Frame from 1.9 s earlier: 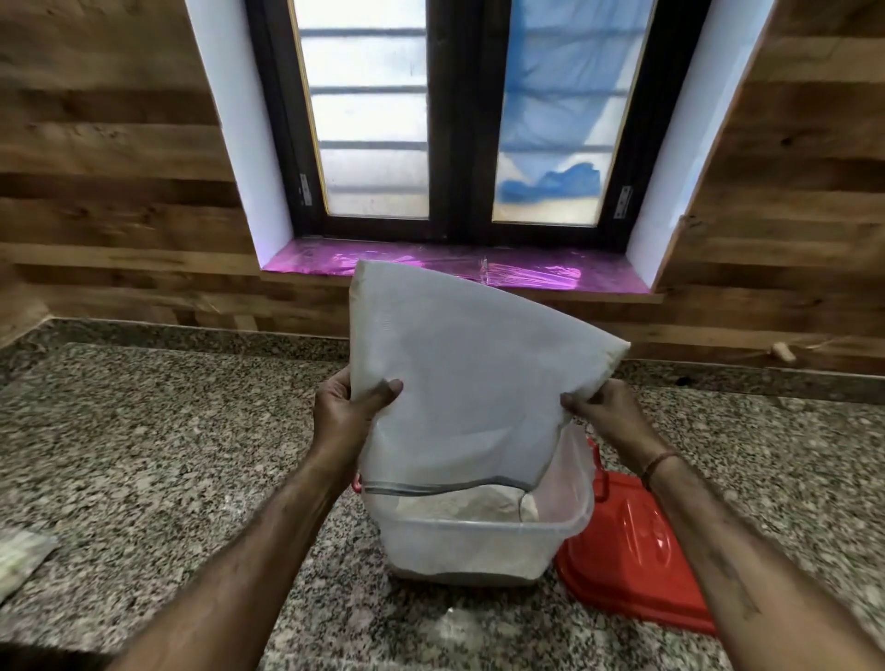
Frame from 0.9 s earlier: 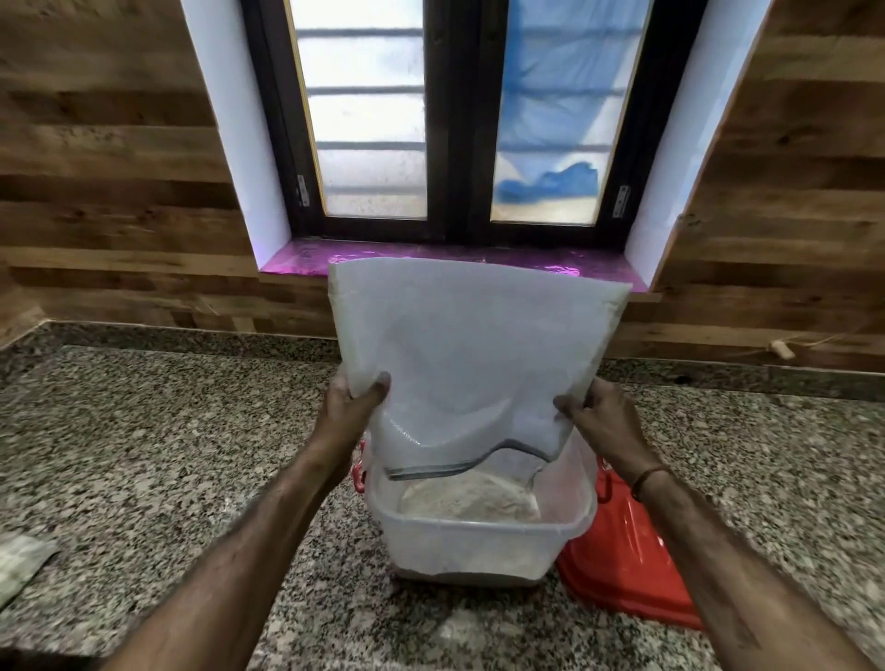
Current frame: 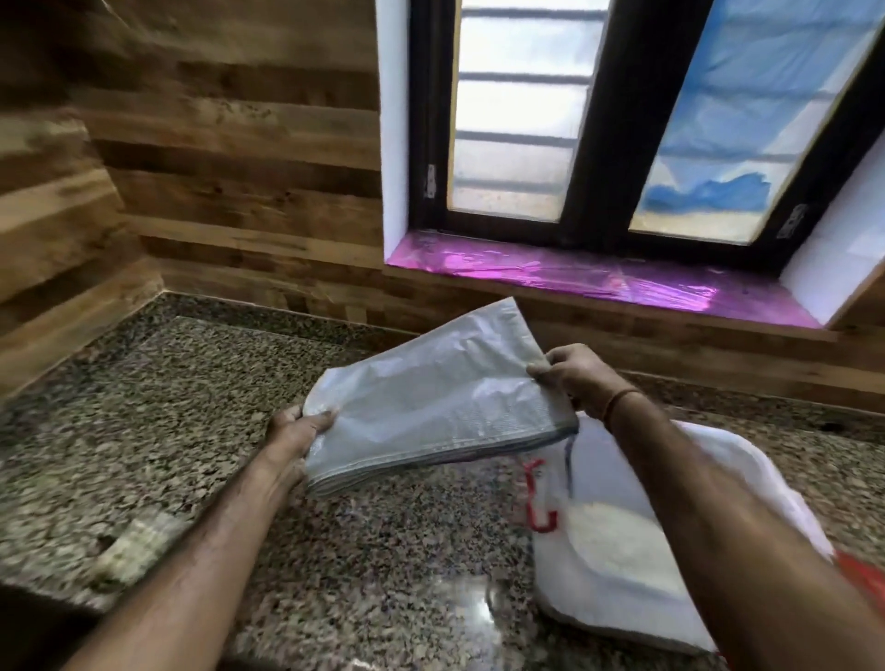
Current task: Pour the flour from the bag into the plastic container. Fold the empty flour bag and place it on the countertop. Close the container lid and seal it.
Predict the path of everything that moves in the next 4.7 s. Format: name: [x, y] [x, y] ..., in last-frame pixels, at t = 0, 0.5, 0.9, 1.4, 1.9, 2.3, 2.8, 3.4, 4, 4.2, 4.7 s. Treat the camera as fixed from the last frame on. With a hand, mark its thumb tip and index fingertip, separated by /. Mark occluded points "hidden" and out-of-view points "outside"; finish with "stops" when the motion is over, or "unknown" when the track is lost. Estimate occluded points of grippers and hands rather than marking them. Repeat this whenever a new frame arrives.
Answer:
translucent plastic flour bag: [436, 398] [367, 484] [364, 509] [348, 497] stops
clear plastic container with red handles: [650, 540] [650, 540] [650, 540] [650, 540] [650, 540] [650, 540] [650, 540] [650, 540] [650, 540] [650, 540] [649, 611]
red container lid: [860, 581] [860, 581] [860, 581] [860, 581] [860, 581] [804, 613] [823, 594] [872, 471] [676, 492] [668, 500] [665, 501]
left hand: [339, 414]/[333, 412] [288, 498]/[254, 482] [302, 514]/[272, 480] [448, 390]/[418, 365] [811, 505]/[728, 441] [842, 547]/[790, 513] [832, 543]/[776, 501] [782, 393]/[767, 413] [610, 461]/[564, 426] [596, 464]/[552, 428] [599, 466]/[534, 466]
right hand: [527, 373]/[539, 379] [449, 468]/[463, 449] [442, 512]/[456, 488] [504, 393]/[518, 368] [857, 510]/[871, 495] [861, 642]/outside outside outside [780, 496]/[781, 515] [777, 502]/[786, 507] [768, 504]/[846, 505]

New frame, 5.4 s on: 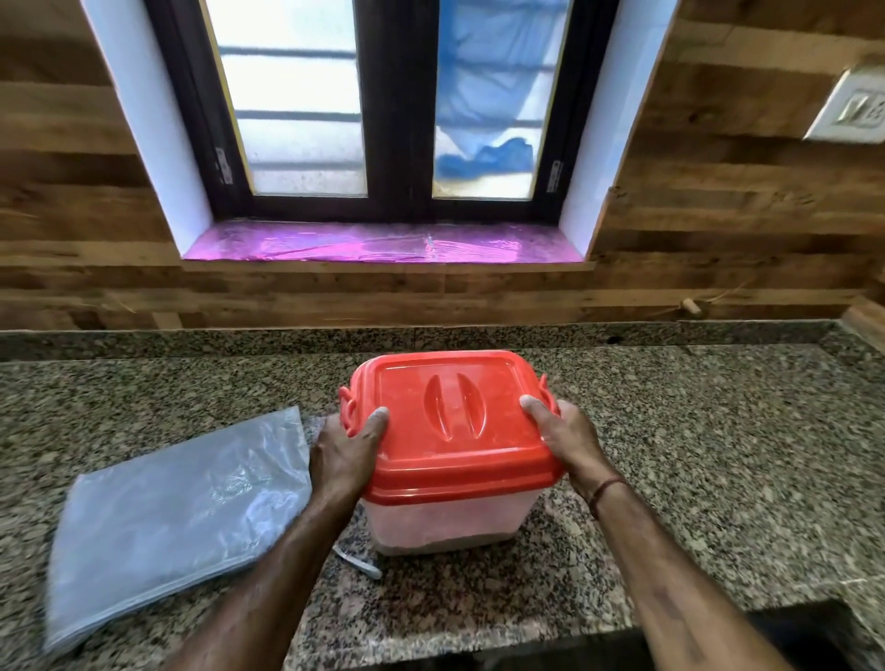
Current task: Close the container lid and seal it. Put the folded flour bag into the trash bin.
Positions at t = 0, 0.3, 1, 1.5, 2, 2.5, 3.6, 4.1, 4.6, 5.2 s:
translucent plastic flour bag: [180, 523] [180, 523] [180, 523] [180, 523] [213, 516] [214, 532] [231, 452] [220, 484] [237, 500] [198, 476]
clear plastic container with red handles: [449, 515] [446, 455] [443, 369] [438, 362] stops
red container lid: [454, 419] [452, 370] [443, 302] stops
left hand: [379, 403]/[353, 408] [388, 350]/[375, 362] [396, 285]/[384, 293] [369, 308]/[333, 313] [201, 451]/[162, 421] [177, 481]/[162, 448] [130, 454]/[127, 459] [105, 512]/[89, 519] [142, 570]/[127, 563] [146, 477]/[144, 464]
right hand: [528, 394]/[532, 404] [517, 352]/[521, 373] [494, 285]/[499, 302] [461, 290]/[492, 265] [269, 483]/[323, 448] [282, 465]/[289, 460] [277, 440]/[283, 449] [275, 482]/[282, 491] [245, 520]/[251, 516] [230, 453]/[228, 473]

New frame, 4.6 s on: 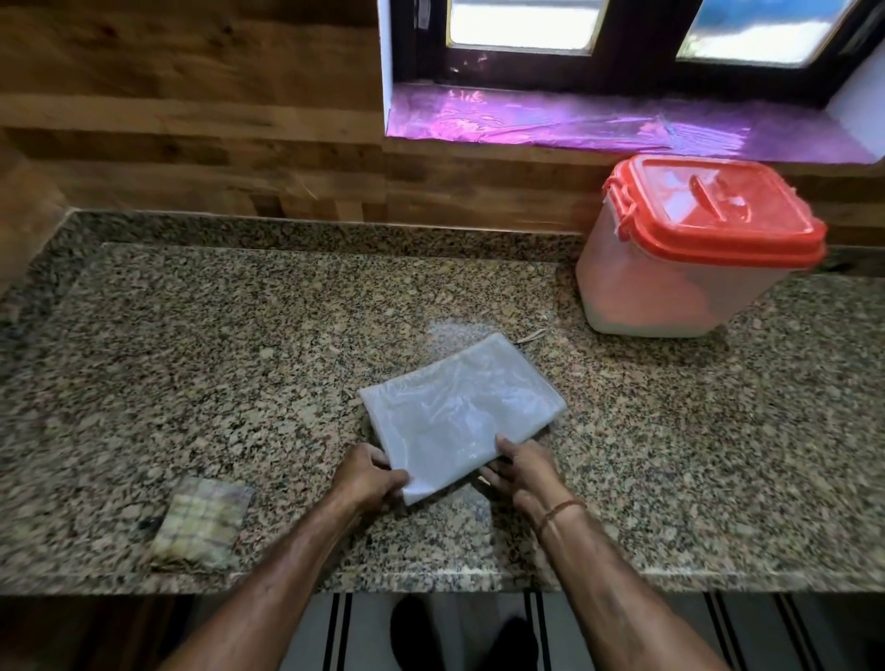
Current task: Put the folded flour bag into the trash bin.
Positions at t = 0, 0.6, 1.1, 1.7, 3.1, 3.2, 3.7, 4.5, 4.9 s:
translucent plastic flour bag: [460, 415] [463, 400] [387, 501] outside outside outside outside outside outside
left hand: [408, 479]/[387, 469] [436, 401]/[409, 382] [336, 541]/[344, 558] outside outside outside outside outside outside
right hand: [491, 441]/[491, 436] [519, 384]/[509, 403] [471, 463]/[461, 493] outside outside outside outside outside outside

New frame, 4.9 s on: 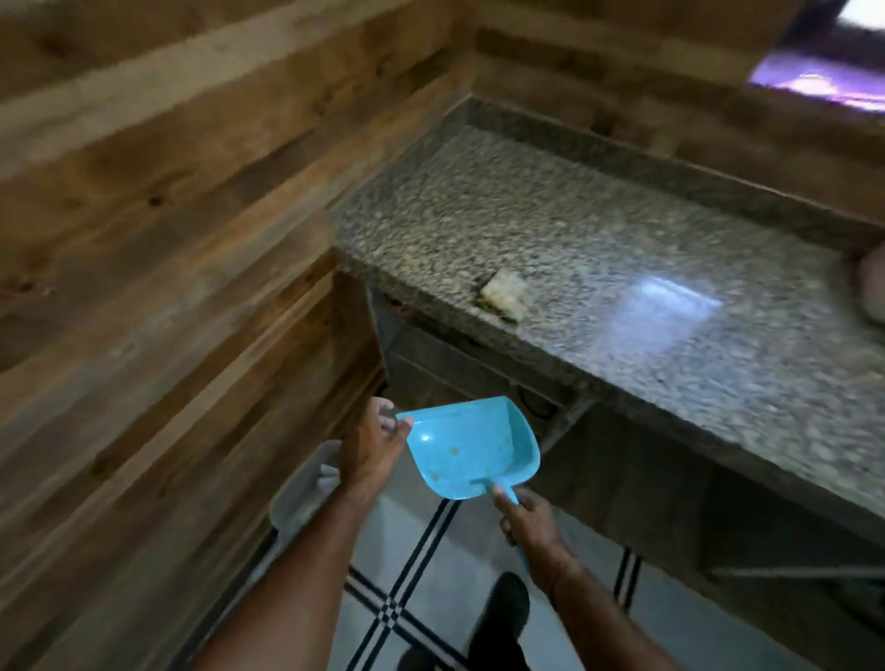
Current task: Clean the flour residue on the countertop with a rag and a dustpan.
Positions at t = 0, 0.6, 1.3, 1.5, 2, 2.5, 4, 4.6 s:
checkered rag: [506, 295] [506, 295] [540, 287] [585, 308] [652, 336] [704, 360] outside [844, 337]
blue plastic dustpan: [470, 447] [597, 421] [606, 406] [632, 421] [749, 492] [818, 531] [875, 531] [852, 518]
left hand: [410, 418]/[394, 407] [555, 330]/[528, 319] [550, 288]/[552, 278] [591, 315]/[585, 298] [665, 345]/[656, 337] [710, 366]/[705, 352] outside [866, 339]/[862, 353]
right hand: [493, 485]/[492, 505] [589, 467]/[596, 490] [586, 469]/[584, 482] [608, 488]/[605, 499] [704, 545]/[695, 553] [774, 582]/[763, 588] [827, 569]/[822, 575] [808, 566]/[799, 574]

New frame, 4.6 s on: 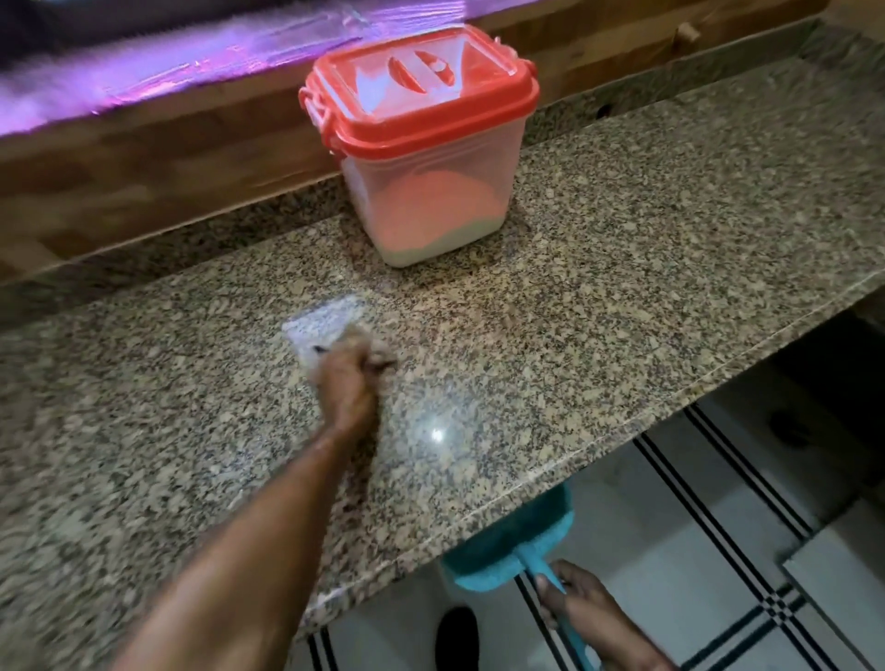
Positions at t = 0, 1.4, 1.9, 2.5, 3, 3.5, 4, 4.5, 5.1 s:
checkered rag: [362, 353] [185, 564] [122, 616] [238, 577] [448, 504] [509, 488] [506, 460] [537, 398] [605, 349]
blue plastic dustpan: [512, 540] [440, 626] [418, 643] [433, 637] [468, 624] [530, 595] [547, 561] [596, 518] [589, 501]
left hand: [375, 343]/[385, 357] [183, 553]/[208, 548] [129, 616]/[131, 599] [248, 546]/[250, 554] [448, 483]/[458, 477] [521, 474]/[521, 474] [507, 450]/[502, 446] [556, 398]/[540, 397] [601, 353]/[599, 354]
right hand: [537, 584]/[540, 595] outside outside outside outside outside [570, 627]/[566, 638] [651, 573]/[647, 581] [636, 531]/[631, 536]

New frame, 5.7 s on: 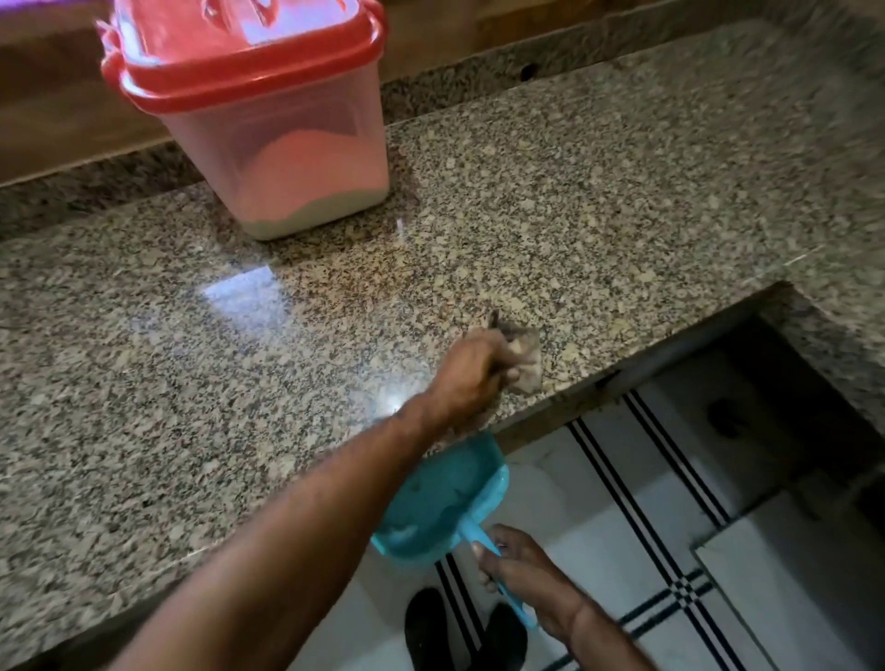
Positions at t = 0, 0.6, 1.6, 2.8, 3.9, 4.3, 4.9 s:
checkered rag: [517, 353] [333, 415] [405, 434] [350, 479] [385, 502] [404, 444] [445, 421]
blue plastic dustpan: [442, 501] [424, 521] [438, 570] [406, 562] [417, 570] [418, 569] [443, 574]
left hand: [520, 366]/[524, 370] [321, 413]/[343, 414] [434, 434]/[404, 428] [341, 477]/[345, 471] [382, 503]/[382, 496] [399, 426]/[390, 428] [445, 425]/[440, 421]
right hand: [472, 544]/[471, 553] [464, 588]/[460, 594] [476, 648]/[479, 656] [439, 611]/[444, 628] [448, 631]/[450, 645] [454, 635]/[452, 644] [487, 644]/[483, 651]

